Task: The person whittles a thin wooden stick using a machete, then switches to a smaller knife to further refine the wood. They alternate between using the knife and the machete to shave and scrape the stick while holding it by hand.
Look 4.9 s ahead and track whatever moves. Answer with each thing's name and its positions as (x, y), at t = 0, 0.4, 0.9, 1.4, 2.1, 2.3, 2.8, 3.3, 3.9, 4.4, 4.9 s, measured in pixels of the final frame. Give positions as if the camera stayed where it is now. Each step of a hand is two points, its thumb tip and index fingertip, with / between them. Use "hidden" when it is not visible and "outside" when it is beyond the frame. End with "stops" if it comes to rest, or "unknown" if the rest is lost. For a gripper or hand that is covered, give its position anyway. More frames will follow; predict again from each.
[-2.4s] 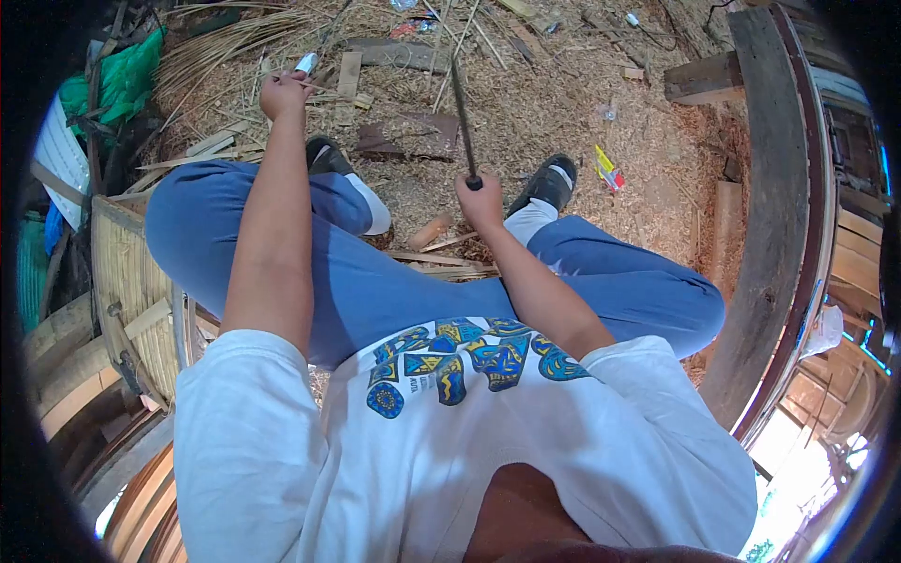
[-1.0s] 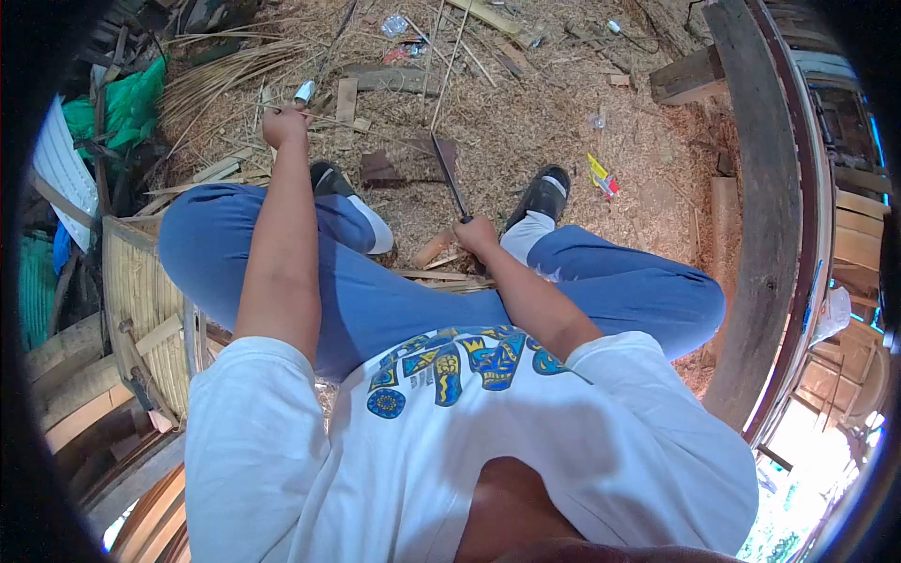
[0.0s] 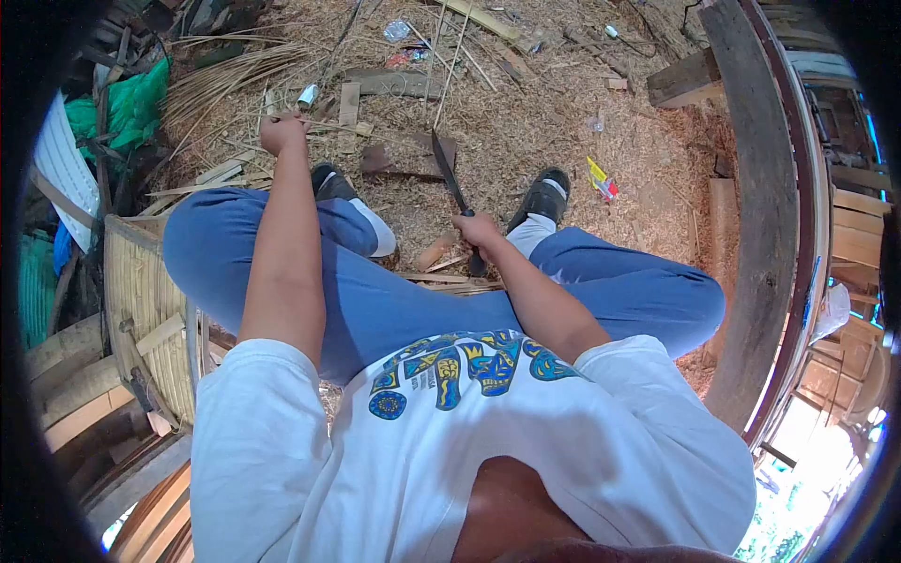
machete with black handle: (450, 183) (453, 152) (451, 182) (453, 144) (450, 174) (448, 149) (447, 180) (448, 178) (449, 180) (445, 176) (547, 101)
thin wooden stick: (342, 131) (339, 129) (341, 128) (339, 129) (348, 132) (339, 129) (343, 130) (347, 131) (346, 131) (344, 136) (393, 64)
left hand: (286, 109)/(287, 114) (289, 106)/(288, 113) (287, 109)/(286, 114) (289, 108)/(286, 114) (284, 117)/(280, 123) (287, 112)/(284, 120) (287, 113)/(283, 123) (300, 116)/(291, 117) (300, 116)/(288, 122) (300, 115)/(292, 126) (303, 67)/(304, 64)
right hand: (454, 222)/(463, 230) (453, 203)/(464, 210) (457, 221)/(462, 231) (454, 198)/(462, 202) (448, 207)/(453, 219) (448, 196)/(459, 202) (456, 222)/(461, 231) (461, 221)/(464, 228) (455, 227)/(462, 228) (454, 228)/(459, 230) (510, 108)/(497, 117)

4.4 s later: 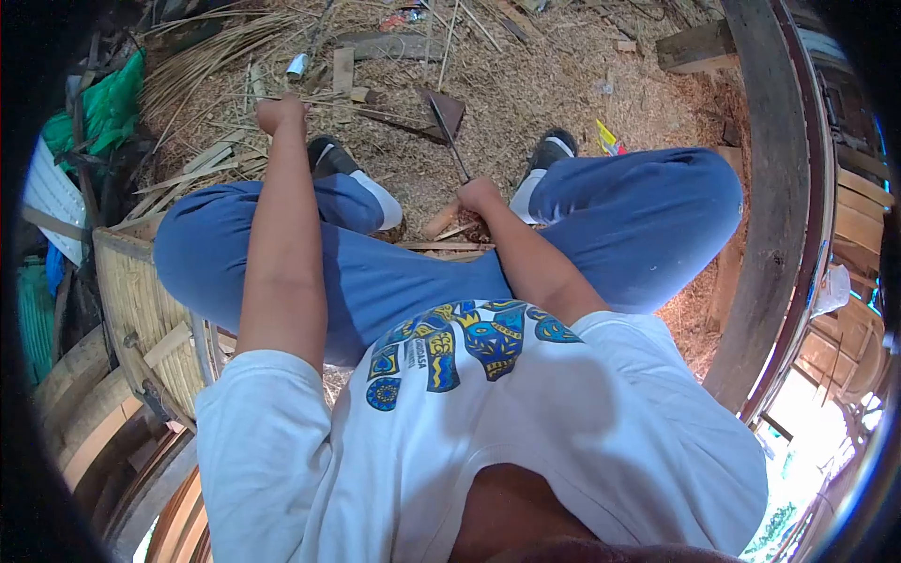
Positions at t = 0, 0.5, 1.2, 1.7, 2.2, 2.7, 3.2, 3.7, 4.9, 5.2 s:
machete with black handle: (450, 141) (566, 68) (769, 11) outside outside outside outside (403, 1) outside outside
thin wooden stick: (341, 106) (392, 28) outside outside hidden hidden hidden hidden hidden hidden
left hand: (290, 88)/(282, 101) (291, 38)/(292, 34) (419, 3)/(417, 27) (532, 20)/(535, 9) outside outside outside (463, 23)/(470, 31) outside/(507, 10) (485, 16)/(493, 33)
right hand: (462, 195)/(467, 197) (527, 74)/(511, 84) (716, 2)/(696, 5) outside (550, 27)/(588, 17) (539, 44)/(590, 28) (539, 50)/(590, 30) (522, 58)/(580, 41) (539, 58)/(600, 54) (538, 57)/(600, 52)

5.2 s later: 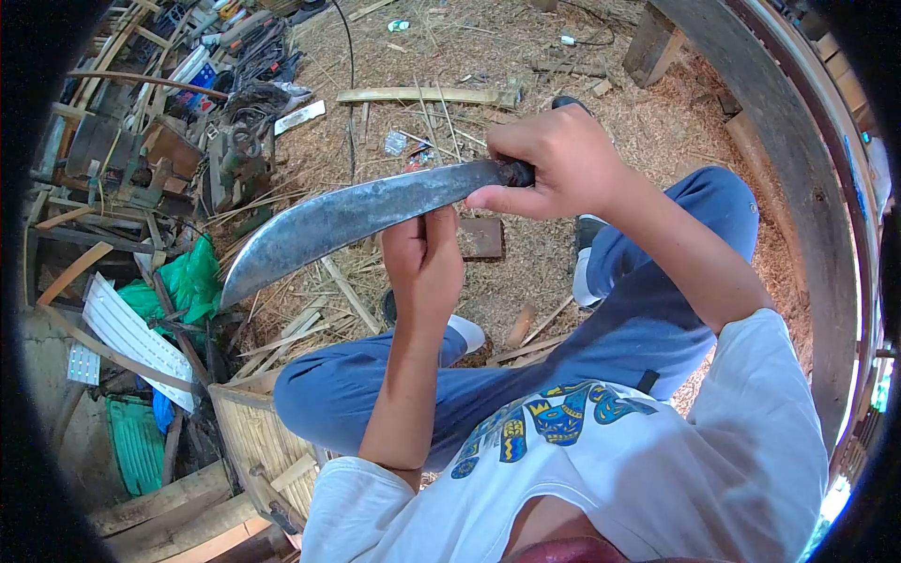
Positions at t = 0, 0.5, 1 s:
machete with black handle: (387, 200) (388, 207) (526, 74)
left hand: (435, 191)/(447, 199) (435, 194)/(444, 191) (372, 173)/(402, 180)
right hand: (480, 204)/(524, 165) (469, 210)/(514, 172) (559, 108)/(582, 133)

